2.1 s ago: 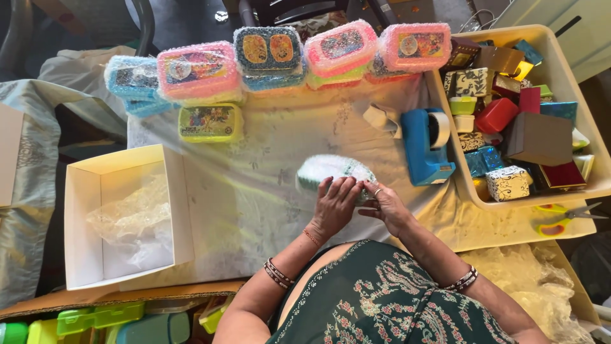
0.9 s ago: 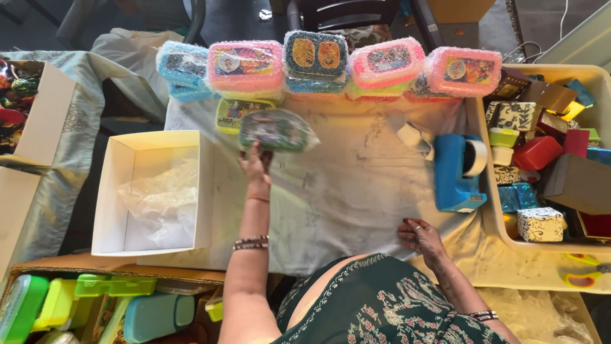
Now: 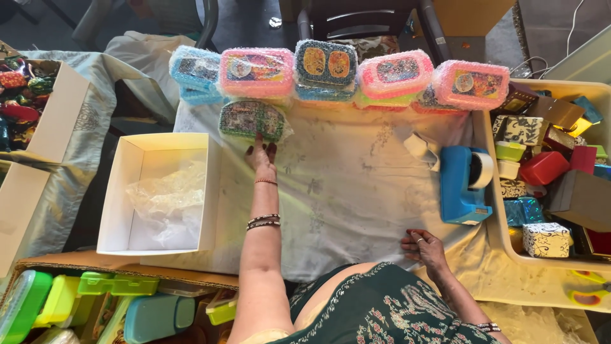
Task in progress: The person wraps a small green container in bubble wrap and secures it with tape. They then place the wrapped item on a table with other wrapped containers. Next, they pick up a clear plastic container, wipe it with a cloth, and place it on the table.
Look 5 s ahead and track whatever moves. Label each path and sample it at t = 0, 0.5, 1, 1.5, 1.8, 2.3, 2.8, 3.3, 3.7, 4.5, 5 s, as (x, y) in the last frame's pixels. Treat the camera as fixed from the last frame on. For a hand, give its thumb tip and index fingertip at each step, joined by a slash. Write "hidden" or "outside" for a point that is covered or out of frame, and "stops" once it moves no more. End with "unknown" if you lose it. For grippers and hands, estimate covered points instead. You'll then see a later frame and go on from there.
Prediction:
left hand: (258, 132)/(249, 145) (266, 136)/(259, 140) (341, 208)/(334, 189) (344, 213)/(336, 194) (338, 232)/(326, 212) (275, 280)/(251, 276) (262, 281)/(253, 288) (204, 314)/(185, 315) (211, 289)/(193, 283) (235, 285)/(209, 276) (218, 279)/(183, 268)
right hand: (415, 232)/(408, 230) (413, 232)/(406, 230) (407, 233)/(400, 232) (410, 233)/(403, 231) (411, 236)/(404, 235) (408, 235)/(402, 234) (407, 227)/(401, 225) (412, 219)/(408, 218) (416, 225)/(413, 223) (414, 220)/(411, 219) (412, 220)/(409, 219)

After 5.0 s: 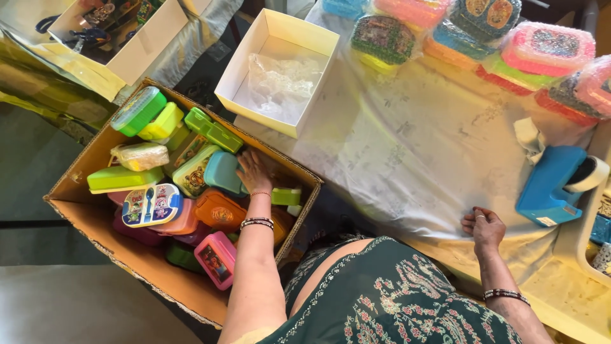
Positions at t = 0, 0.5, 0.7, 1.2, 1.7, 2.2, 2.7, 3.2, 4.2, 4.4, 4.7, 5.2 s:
clear plastic container: hidden hidden hidden (220, 138) (378, 167) (400, 176) (414, 181) (438, 180) (439, 140) stops
small white cloth: (530, 139) (530, 139) (530, 139) (530, 139) (530, 139) (530, 139) (530, 139) (530, 139) (530, 139) (523, 142) (521, 146) (540, 150)
left hand: (272, 174)/(251, 148) (275, 173)/(250, 148) (277, 172)/(243, 149) (218, 143)/(170, 130) (330, 151)/(337, 159) (363, 194)/(347, 178) (362, 196)/(347, 178) (384, 202)/(384, 154) (394, 181)/(390, 138) stops
right hand: (477, 208)/(474, 207) (477, 209)/(474, 208) (477, 209)/(474, 208) (475, 207)/(471, 206) (468, 216)/(465, 214) (463, 224)/(458, 220) (461, 226)/(456, 224) (463, 227)/(457, 224) (485, 166)/(503, 158) (495, 166)/(507, 161) (503, 167)/(515, 163) (560, 147)/(551, 146)

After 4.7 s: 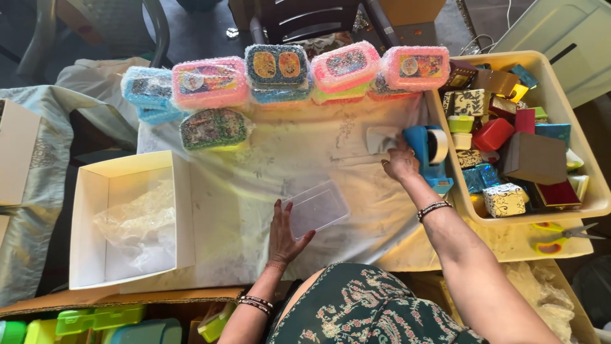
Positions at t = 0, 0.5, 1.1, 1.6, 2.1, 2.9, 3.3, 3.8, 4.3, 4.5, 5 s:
clear plastic container: (316, 208) (316, 208) (316, 208) (316, 208) (316, 208) (326, 203) (323, 205) (326, 205) stops
small white cloth: (383, 140) (394, 143) (351, 176) (374, 198) (372, 207) (375, 213) (375, 213) (375, 213) (375, 213) (375, 213) (373, 207)
left hand: (314, 232)/(288, 202) (314, 232)/(289, 203) (315, 232)/(288, 202) (324, 230)/(297, 196) (319, 230)/(294, 196) (316, 223)/(298, 197) (316, 222)/(298, 197) (284, 221)/(280, 209) (302, 215)/(290, 198) (302, 216)/(290, 198) (322, 228)/(297, 188)
right hand: (383, 161)/(388, 152) (406, 131)/(400, 131) (380, 139)/(380, 153) (366, 210)/(375, 192) (371, 216)/(374, 205) (346, 161)/(343, 161) (347, 164)/(345, 164) (363, 173)/(364, 172) (338, 214)/(339, 208) (353, 256)/(357, 253) (369, 220)/(370, 199)

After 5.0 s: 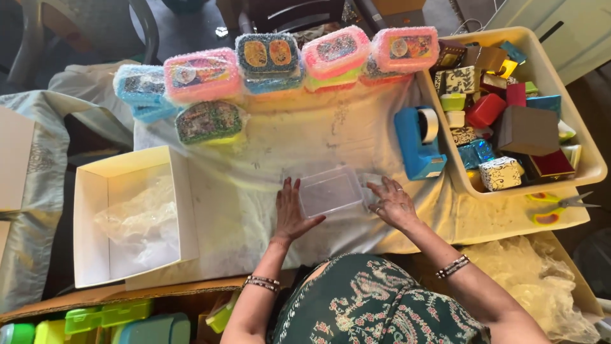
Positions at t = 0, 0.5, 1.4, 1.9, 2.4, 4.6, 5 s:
clear plastic container: (330, 191) (342, 188) (338, 192) (340, 190) (341, 187) (346, 196) (345, 194)
small white cloth: (374, 192) (311, 194) (343, 176) (332, 186) (365, 164) (347, 195) (347, 195)
left hand: (325, 217)/(297, 178) (333, 215)/(317, 185) (339, 218)/(308, 184) (337, 217)/(308, 184) (326, 191)/(304, 176) (334, 200)/(322, 187) (332, 199)/(320, 186)
right hand: (371, 205)/(371, 184) (325, 204)/(321, 183) (340, 193)/(344, 165) (332, 202)/(336, 174) (363, 178)/(366, 162) (491, 98)/(477, 66) (528, 123)/(519, 93)

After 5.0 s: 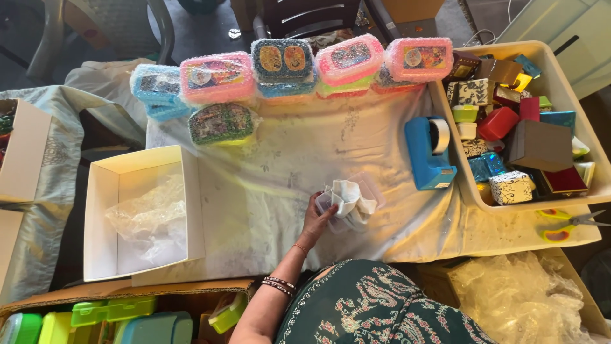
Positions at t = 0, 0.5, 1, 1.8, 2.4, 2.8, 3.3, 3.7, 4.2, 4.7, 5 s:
clear plastic container: (349, 203) (351, 204) (349, 207) (346, 200) (343, 204) (344, 200) (348, 207) (342, 217) (337, 201) stops
small white cloth: (350, 202) (350, 202) (350, 202) (340, 199) (354, 197) (376, 189) (369, 190) (366, 205) (327, 208) (339, 186) (324, 187)
left hand: (336, 206)/(324, 193) (337, 207)/(325, 194) (335, 209)/(324, 194) (330, 207)/(321, 194) (329, 207)/(320, 193) (326, 203)/(317, 193) (323, 200)/(312, 190) (320, 201)/(320, 189) (317, 202)/(313, 195) stops
right hand: (540, 146)/(532, 115) (542, 174)/(540, 145) (497, 251)/(503, 196) (330, 219)/(323, 195) (338, 221)/(334, 195) (370, 187)/(370, 174) (362, 193)/(358, 188) (361, 214)/(354, 203) (323, 223)/(322, 193) (333, 200)/(343, 174) (323, 203)/(323, 177)

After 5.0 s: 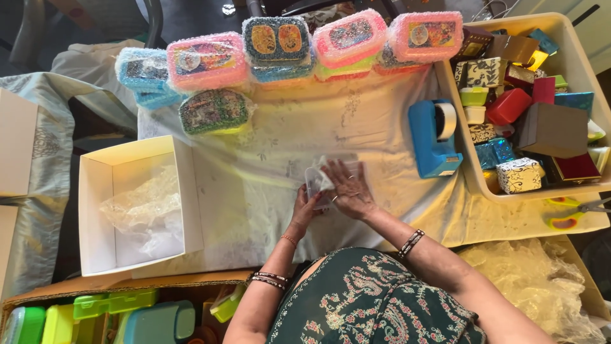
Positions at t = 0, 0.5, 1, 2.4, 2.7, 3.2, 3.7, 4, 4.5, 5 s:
small white cloth: (326, 175) (380, 181) (398, 180) (400, 184) (400, 184) (400, 184) (400, 184) (400, 184) hidden hidden
bubble wrap sheet: hidden hidden hidden hidden hidden (554, 257) (517, 253) (498, 245) (404, 196) (393, 199)
left hand: (319, 193)/(313, 184) (322, 193)/(313, 181) (335, 200)/(319, 173) (354, 200)/(344, 172) (357, 200)/(345, 172) (373, 199)/(354, 174) (497, 248)/(486, 207) (489, 242)/(491, 235) (383, 181)/(385, 169) (374, 189)/(384, 177)
right hand: (325, 192)/(324, 165) (376, 187)/(381, 169) (399, 202)/(407, 179) (523, 278)/(548, 283) (480, 283)/(489, 281) (572, 245)/(563, 248) (526, 233)/(507, 234) (517, 221)/(504, 227) (456, 222)/(450, 220) (420, 233)/(414, 211)

